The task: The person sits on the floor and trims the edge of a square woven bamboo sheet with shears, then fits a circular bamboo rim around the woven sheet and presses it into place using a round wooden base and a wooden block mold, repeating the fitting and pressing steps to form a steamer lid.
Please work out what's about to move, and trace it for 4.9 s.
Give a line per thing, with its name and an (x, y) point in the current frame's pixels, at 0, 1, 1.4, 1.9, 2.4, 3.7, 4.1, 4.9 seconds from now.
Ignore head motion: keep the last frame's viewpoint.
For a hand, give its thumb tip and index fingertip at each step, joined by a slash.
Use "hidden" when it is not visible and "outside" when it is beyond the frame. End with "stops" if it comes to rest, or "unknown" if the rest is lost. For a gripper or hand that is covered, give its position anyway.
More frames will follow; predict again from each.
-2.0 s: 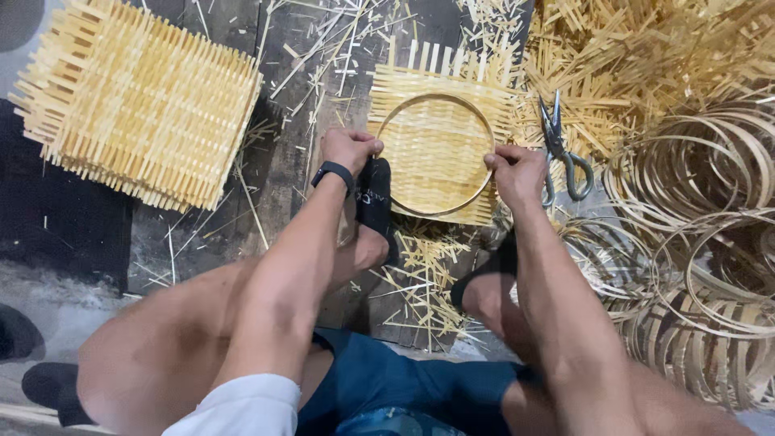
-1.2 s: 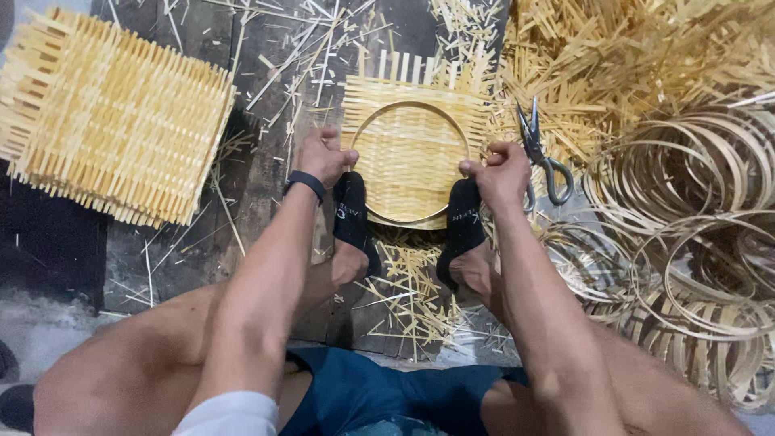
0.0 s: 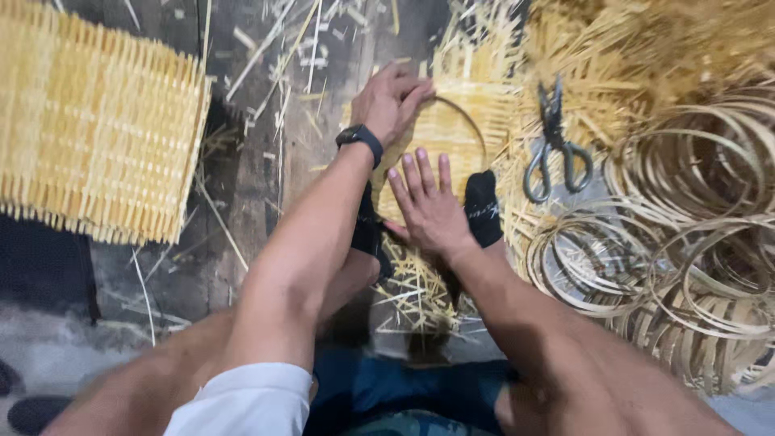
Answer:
circular bamboo rim: (430, 160) (406, 169) (412, 170) (412, 158) (406, 147) (430, 157) (427, 159) (432, 165)
woven bamboo sheet: (434, 151) (408, 170) (414, 170) (414, 160) (413, 150) (431, 159) (429, 160) (429, 165)
metal shears: (555, 143) (555, 143) (555, 143) (555, 143) (552, 144) (515, 151) (508, 148) (517, 146)
round wooden mold with block: hidden hidden hidden hidden (407, 144) (435, 159) (432, 162) (436, 165)
left hand: (428, 90)/(427, 85) (420, 88)/(397, 108) (417, 89)/(399, 104) (427, 113)/(410, 88) (396, 209)/(387, 171) (438, 191)/(439, 118) (428, 199)/(446, 123) (444, 195)/(438, 124)
right hand: (388, 223)/(395, 170) (448, 103)/(445, 108) (456, 93)/(443, 113) (632, 119)/(637, 133) (524, 165)/(564, 146) (522, 173)/(539, 156) (513, 163)/(534, 146) (516, 159)/(538, 149)

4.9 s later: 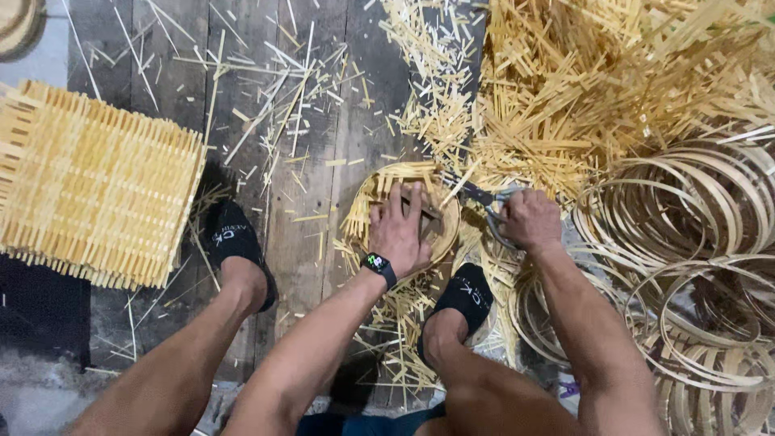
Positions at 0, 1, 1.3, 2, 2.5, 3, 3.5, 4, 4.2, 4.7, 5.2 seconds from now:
circular bamboo rim: (408, 218) (407, 220) (405, 222) (404, 220) (409, 230) (407, 227) (402, 227) (400, 227) (399, 229) stops
woven bamboo sheet: (404, 218) (404, 220) (404, 221) (404, 220) (409, 230) (407, 227) (402, 227) (400, 227) (399, 229) stops
metal shears: (488, 200) (464, 192) (461, 187) (478, 195) (464, 196) (457, 192) (465, 196) (465, 195) (451, 194) (466, 198) (525, 195)
round wooden mold with block: (412, 218) (408, 221) (407, 224) (407, 222) (410, 231) (408, 228) (404, 228) (403, 229) (402, 231) (402, 232) (404, 240)
left hand: (422, 245)/(412, 182) (431, 249)/(425, 194) (417, 257)/(433, 205) (435, 248)/(411, 192) (423, 270)/(431, 204) (444, 225)/(406, 183) (435, 249)/(424, 192) (425, 263)/(437, 204) (417, 272)/(437, 217) (422, 262)/(417, 195) (396, 178)/(395, 179)
right hand: (492, 211)/(512, 202) (490, 211)/(503, 185) (495, 201)/(506, 187) (502, 206)/(513, 194) (497, 206)/(505, 192) (486, 211)/(499, 190) (490, 215)/(500, 195) (482, 216)/(496, 192) (475, 208)/(483, 193) (475, 218)/(491, 200) (476, 224)/(491, 217)

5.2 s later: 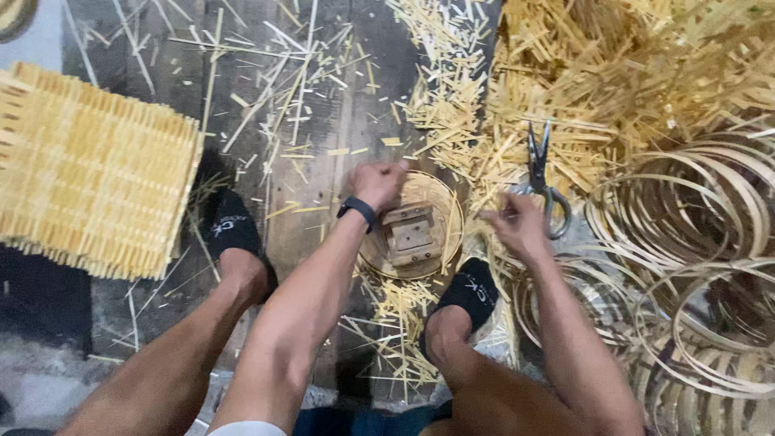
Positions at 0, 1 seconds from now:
left hand: (403, 167)/(401, 168) (369, 208)/(360, 206)
right hand: (485, 217)/(501, 209) (458, 231)/(462, 242)

